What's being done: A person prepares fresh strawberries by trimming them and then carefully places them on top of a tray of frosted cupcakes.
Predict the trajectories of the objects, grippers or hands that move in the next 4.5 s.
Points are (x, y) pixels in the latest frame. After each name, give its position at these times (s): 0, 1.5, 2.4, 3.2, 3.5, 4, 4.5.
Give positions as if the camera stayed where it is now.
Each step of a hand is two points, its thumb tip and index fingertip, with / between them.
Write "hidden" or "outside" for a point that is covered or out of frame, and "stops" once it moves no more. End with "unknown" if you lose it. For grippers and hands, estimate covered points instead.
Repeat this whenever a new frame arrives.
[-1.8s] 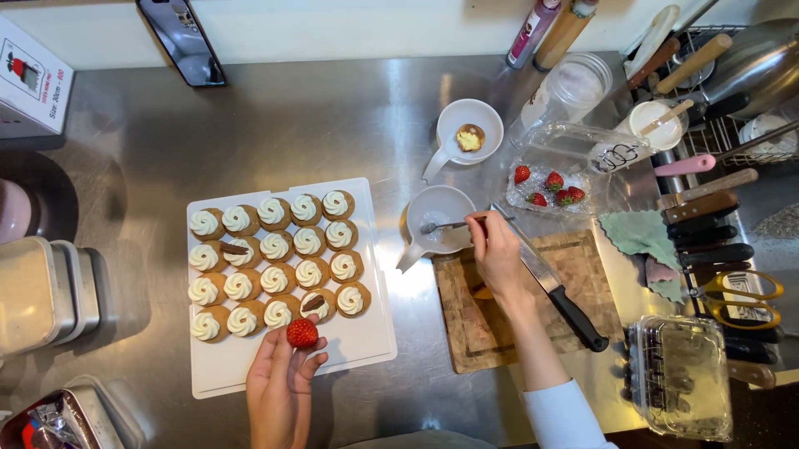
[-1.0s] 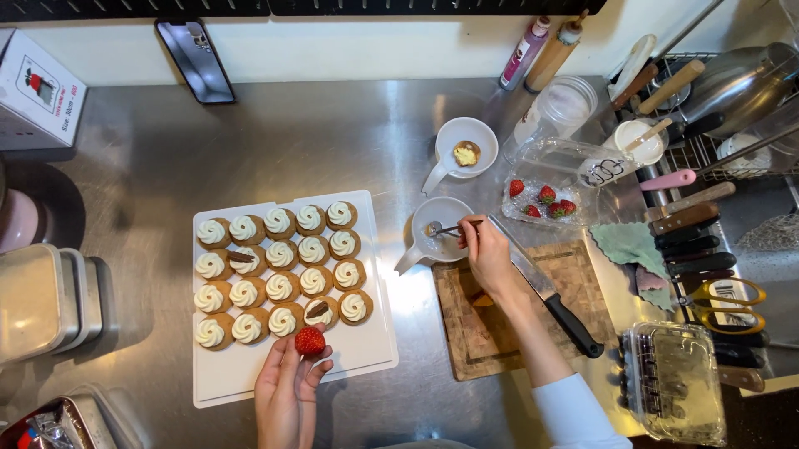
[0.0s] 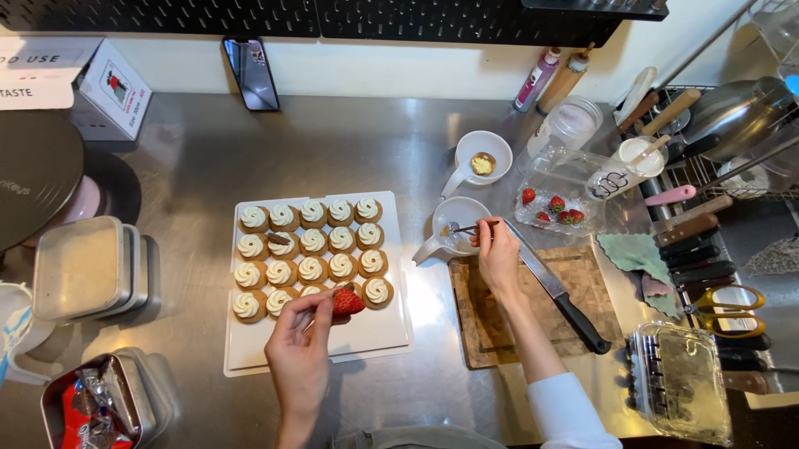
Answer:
red strawberry: (347, 302) (361, 272) (348, 263) (340, 262) (340, 262) (340, 266) (351, 275)
thin wooden-handled brush: (477, 226) (453, 307) (456, 305) (443, 307) (431, 311) (456, 286) (469, 275)
left hand: (329, 308)/(327, 297) (347, 273)/(346, 272) (335, 265)/(337, 261) (327, 263)/(329, 261) (324, 264)/(326, 261) (323, 268)/(325, 263) (334, 276)/(335, 267)
right hand: (486, 224)/(481, 227) (505, 331)/(493, 318) (496, 328)/(481, 319) (481, 323)/(465, 320) (460, 321)/(446, 317) (499, 299)/(483, 294) (516, 270)/(498, 268)

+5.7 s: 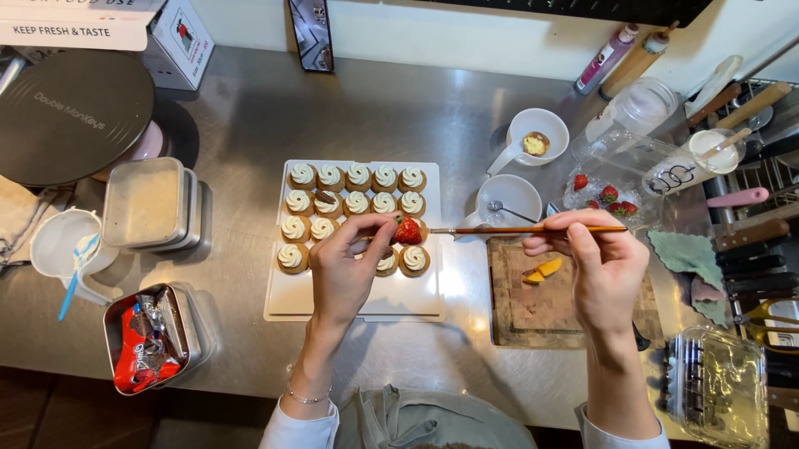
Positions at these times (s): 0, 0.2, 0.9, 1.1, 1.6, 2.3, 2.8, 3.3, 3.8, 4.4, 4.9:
red strawberry: (407, 231) (400, 230) (349, 209) (337, 202) (327, 200) (286, 147) (308, 171) (310, 174) (305, 167) stops
thin wooden-handled brush: (522, 229) (532, 226) (439, 238) (430, 223) (412, 196) (488, 215) (491, 223) (501, 221) (581, 215) (532, 217) (671, 266)
left hand: (393, 225)/(393, 222) (385, 227)/(385, 220) (335, 205)/(337, 208) (323, 197)/(325, 199) (311, 193)/(314, 192) (275, 143)/(276, 147) (303, 163)/(299, 166) (305, 166)/(300, 169) (261, 143)/(270, 144) (424, 202)/(422, 186) (577, 167)/(576, 162)
right hand: (574, 220)/(553, 227) (581, 221)/(564, 221) (475, 248)/(462, 243) (466, 237)/(455, 231) (455, 197)/(442, 197) (530, 222)/(515, 222) (531, 229)/(517, 228) (538, 230)/(526, 226) (608, 224)/(600, 224) (539, 219)/(533, 218) (713, 300)/(702, 289)

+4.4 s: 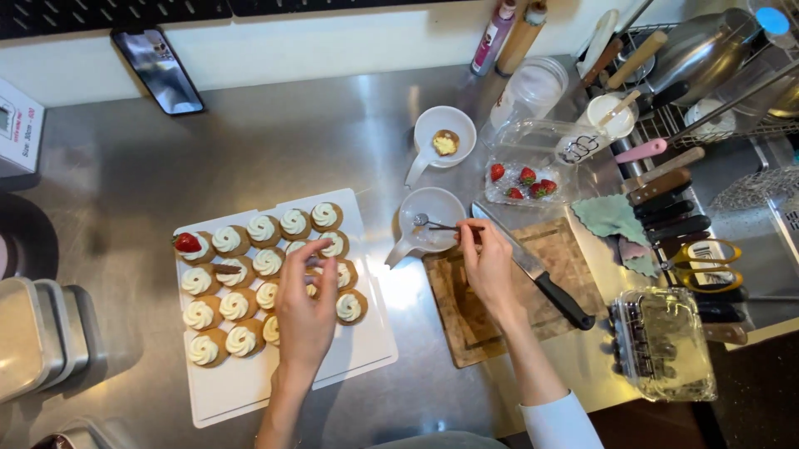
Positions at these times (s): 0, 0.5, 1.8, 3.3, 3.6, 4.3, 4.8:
red strawberry: (497, 172) (497, 172) (544, 278) (471, 331) (455, 320) (384, 281) (372, 275)
thin wooden-handled brush: (454, 228) (594, 244) (591, 226) (470, 264) (495, 261) (510, 319) (483, 332)
left hand: (329, 260)/(322, 242) (485, 166)/(483, 161) (554, 300)/(537, 262) (462, 337)/(457, 322) (437, 320)/(436, 314) (372, 287)/(369, 284) (359, 280)/(358, 277)
right hand: (461, 229)/(456, 229) (637, 270)/(626, 260) (637, 278)/(626, 267) (552, 296)/(534, 287) (585, 293)/(559, 281) (571, 340)/(546, 333) (537, 360)/(514, 350)

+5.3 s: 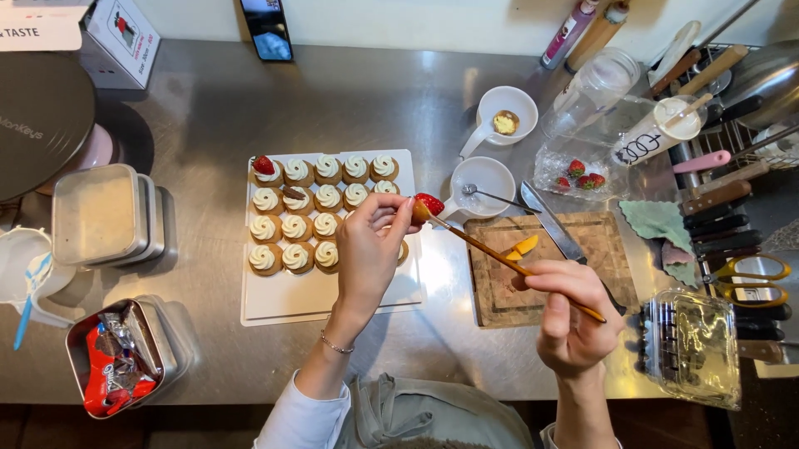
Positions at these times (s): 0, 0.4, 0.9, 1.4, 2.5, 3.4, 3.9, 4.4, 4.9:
red strawberry: (428, 206) (430, 209) (431, 214) (427, 218) (410, 208) (388, 198) (384, 218) (311, 174) (329, 195)
thin wooden-handled brush: (509, 263) (528, 247) (540, 223) (543, 232) (532, 238) (469, 247) (485, 228) (525, 222) (531, 222)
left hand: (412, 207)/(409, 205) (412, 209)/(411, 205) (416, 212)/(417, 207) (414, 214)/(413, 212) (395, 204)/(394, 201) (373, 196)/(373, 196) (371, 218)/(369, 212) (300, 170)/(300, 175) (325, 187)/(319, 189)
right hand: (560, 292)/(539, 283) (594, 272)/(565, 269) (613, 228)/(587, 231) (611, 233)/(586, 233) (585, 258)/(562, 251) (518, 269)/(499, 262) (544, 231)/(522, 231) (578, 224)/(558, 224) (580, 224)/(562, 225)

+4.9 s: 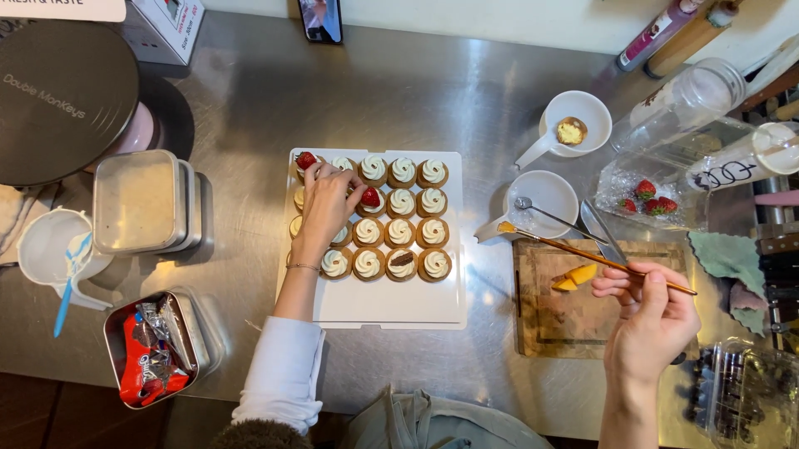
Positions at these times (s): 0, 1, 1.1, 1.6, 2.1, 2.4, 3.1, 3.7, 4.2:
red strawberry: (629, 206) (629, 206) (629, 206) (629, 206) (614, 193) (714, 203) (458, 281) (226, 302) (25, 317)
thin wooden-handled brush: (597, 258) (571, 233) (558, 231) (554, 227) (559, 242) stops
left hand: (366, 187)/(358, 189) (384, 151)/(381, 142) (425, 143)/(424, 128) (618, 200)/(615, 189) (593, 205)/(596, 187) (655, 221)/(679, 196) (439, 275)/(441, 264) (262, 292)/(255, 281) (111, 298)/(101, 296)
right hand: (656, 269)/(633, 265) (601, 237)/(582, 237) (573, 232)/(560, 235) (549, 240)/(556, 227) (641, 280)/(631, 262) (678, 239)/(655, 221) (456, 271)/(452, 239) (315, 290)/(325, 247) (169, 301)/(194, 260)

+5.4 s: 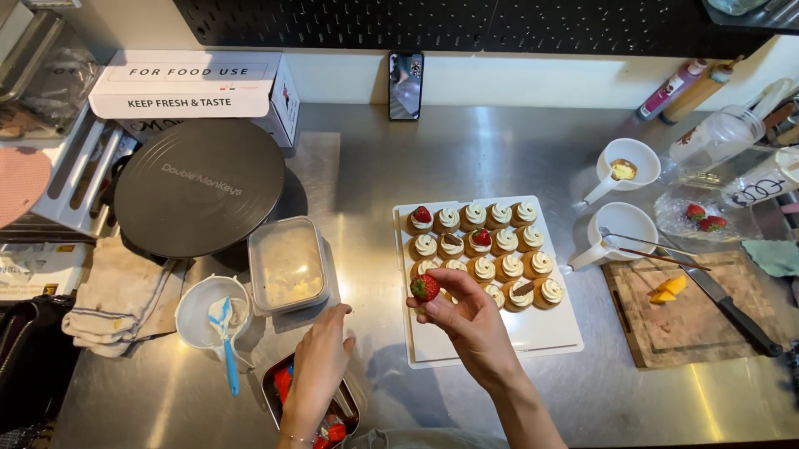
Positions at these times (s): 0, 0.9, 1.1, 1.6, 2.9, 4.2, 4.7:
red strawberry: (424, 288) (410, 305) (404, 308) (444, 291) (610, 269) stops
left hand: (355, 332)/(351, 311) (395, 319)/(398, 302) (389, 311)/(392, 302) (339, 332)/(345, 300) (607, 279)/(600, 262) (560, 275)/(549, 261) (613, 284)/(605, 258)
right hand: (427, 309)/(429, 278) (406, 324)/(406, 294) (398, 325)/(400, 297) (437, 311)/(445, 283) (601, 287)/(599, 259) (611, 276)/(598, 262) (609, 276)/(597, 256)

